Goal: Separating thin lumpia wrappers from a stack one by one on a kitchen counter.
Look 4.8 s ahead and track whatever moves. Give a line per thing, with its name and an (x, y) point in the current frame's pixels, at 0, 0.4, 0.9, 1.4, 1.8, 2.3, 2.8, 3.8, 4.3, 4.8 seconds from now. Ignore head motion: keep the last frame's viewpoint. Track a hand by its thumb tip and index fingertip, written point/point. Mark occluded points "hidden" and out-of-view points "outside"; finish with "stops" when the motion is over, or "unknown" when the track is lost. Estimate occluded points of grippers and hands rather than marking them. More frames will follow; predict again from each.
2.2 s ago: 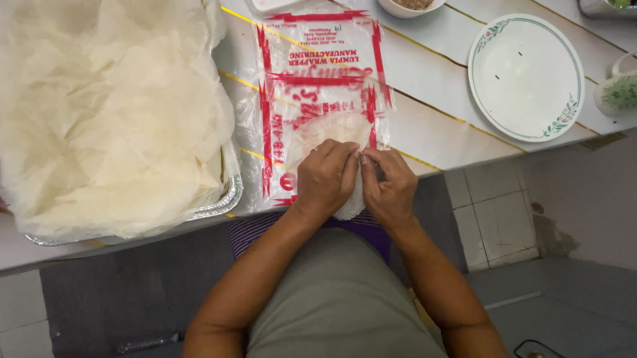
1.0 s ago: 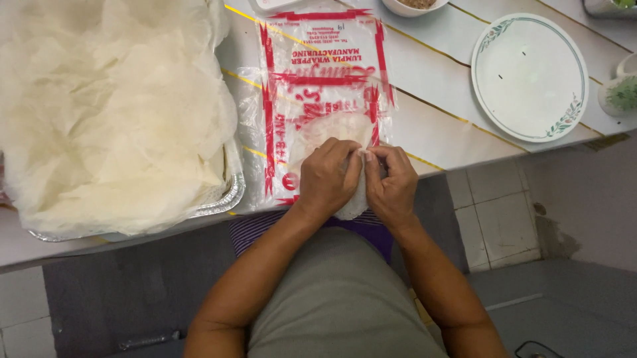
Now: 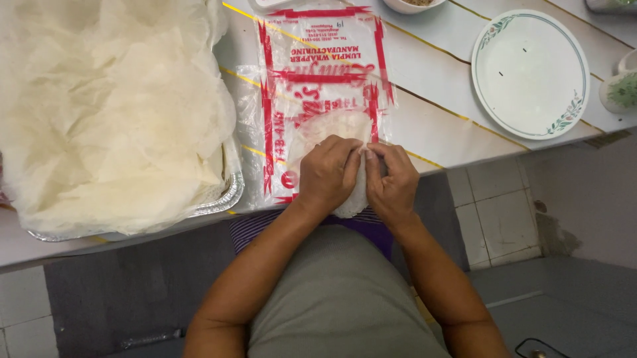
right hand: (367, 149)/(364, 144) (366, 149)/(365, 144) (365, 149)/(365, 148) (375, 144)/(371, 143) (379, 144)/(371, 146) (375, 144)/(371, 148) (368, 148)/(370, 144) (370, 149)/(370, 154) (372, 146)/(368, 154) (375, 148)/(373, 159)

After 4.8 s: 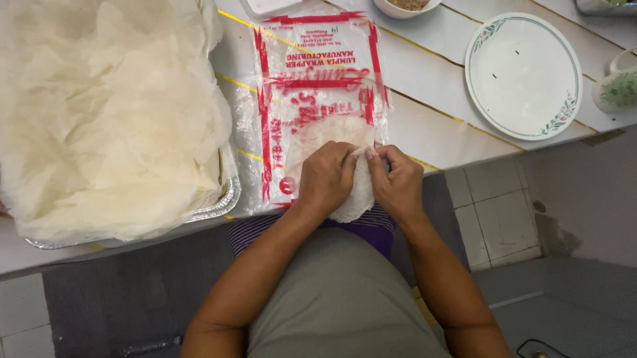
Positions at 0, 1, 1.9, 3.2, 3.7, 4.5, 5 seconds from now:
thin round lumpia wrappers stuck together: (335, 167) (334, 168) (332, 167) (343, 179) (340, 175) stops
right hand: (371, 151)/(369, 161) (364, 160)/(368, 166) (370, 150)/(361, 151) (398, 155)/(409, 136) (410, 201)/(431, 183) (407, 234)/(421, 203) unknown

